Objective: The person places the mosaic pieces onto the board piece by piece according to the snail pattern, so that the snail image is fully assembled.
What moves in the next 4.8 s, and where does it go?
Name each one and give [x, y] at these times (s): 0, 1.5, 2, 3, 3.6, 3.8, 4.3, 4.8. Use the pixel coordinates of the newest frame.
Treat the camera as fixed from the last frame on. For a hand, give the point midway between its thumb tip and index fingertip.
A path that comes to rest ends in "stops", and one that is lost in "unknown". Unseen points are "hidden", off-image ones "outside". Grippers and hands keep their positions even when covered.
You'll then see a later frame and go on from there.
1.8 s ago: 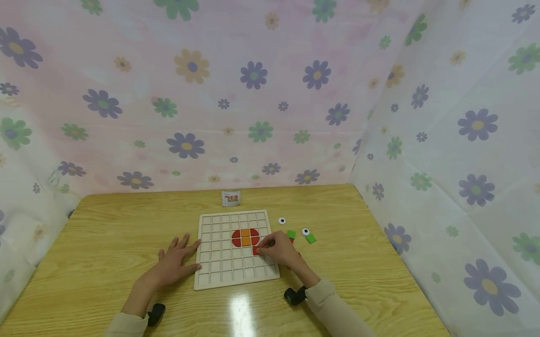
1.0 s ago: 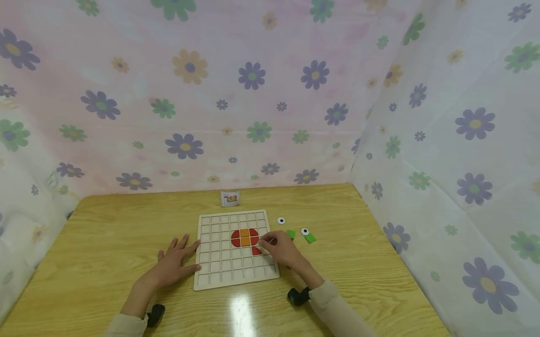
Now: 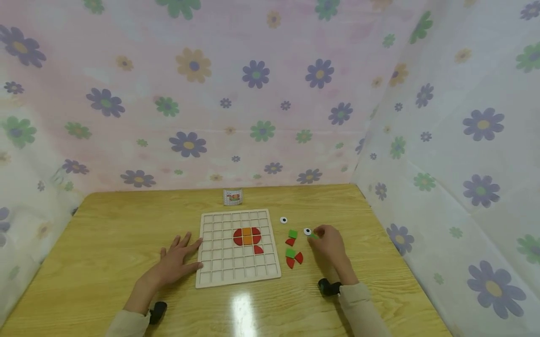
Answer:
green square tile: [313, 238] [294, 237] [281, 243] [256, 252] [250, 251] stops
right hand: [317, 237] [302, 237] [288, 243] [263, 251] [257, 250] stops

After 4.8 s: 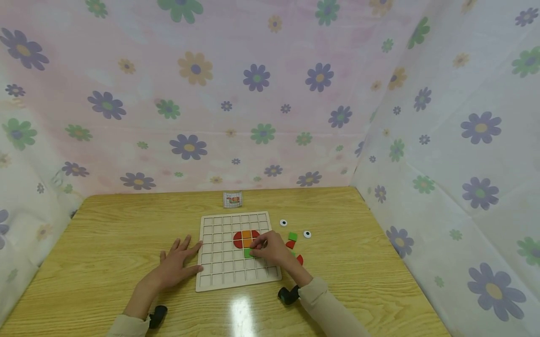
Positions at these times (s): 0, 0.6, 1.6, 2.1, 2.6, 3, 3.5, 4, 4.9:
green square tile: [293, 236] [293, 236] [293, 236] [293, 236] [292, 236] [292, 236] [291, 234] [281, 237] [251, 249]
right hand: [255, 253] [254, 253] [293, 232] [298, 237] [298, 238] [299, 239] [296, 237] [286, 235] [256, 248]

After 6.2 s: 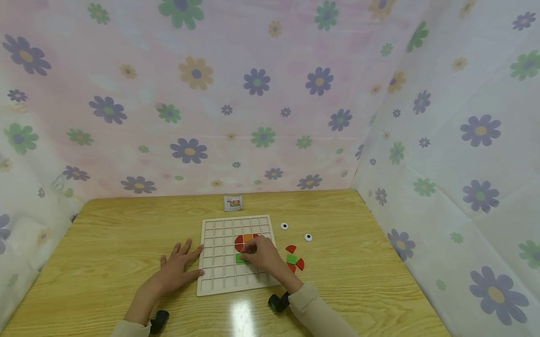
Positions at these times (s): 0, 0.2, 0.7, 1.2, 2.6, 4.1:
red quarter-circle tile: [291, 249] [291, 249] [291, 249] [291, 249] [275, 249] [231, 258]
right hand: [245, 257] [245, 257] [248, 254] [290, 246] [279, 248] [234, 259]

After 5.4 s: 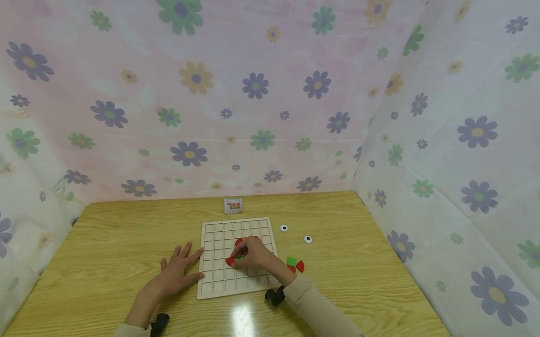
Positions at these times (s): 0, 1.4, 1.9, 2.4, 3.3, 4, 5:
green square tile: [292, 261] [292, 261] [292, 261] [293, 263] [273, 264] [253, 261] [230, 253]
right hand: [235, 264] [270, 254] [295, 260] [300, 266] [280, 264] [259, 262] [234, 252]

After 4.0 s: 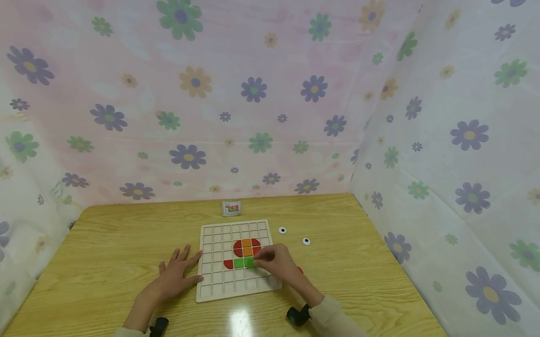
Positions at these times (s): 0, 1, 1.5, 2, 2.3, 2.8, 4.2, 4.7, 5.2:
green square tile: [251, 263] [228, 255] stops
right hand: [257, 264] [232, 254] [231, 253] [232, 254] [231, 254] [238, 249] [302, 279] [303, 277] [296, 266]

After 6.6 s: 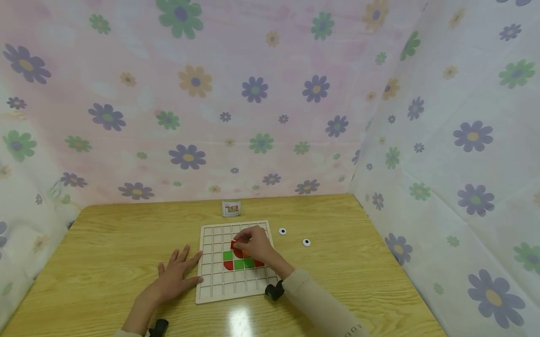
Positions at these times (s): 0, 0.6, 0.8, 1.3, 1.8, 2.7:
right hand: [238, 244] [229, 246] [230, 247] [238, 232] [264, 242] [292, 282]

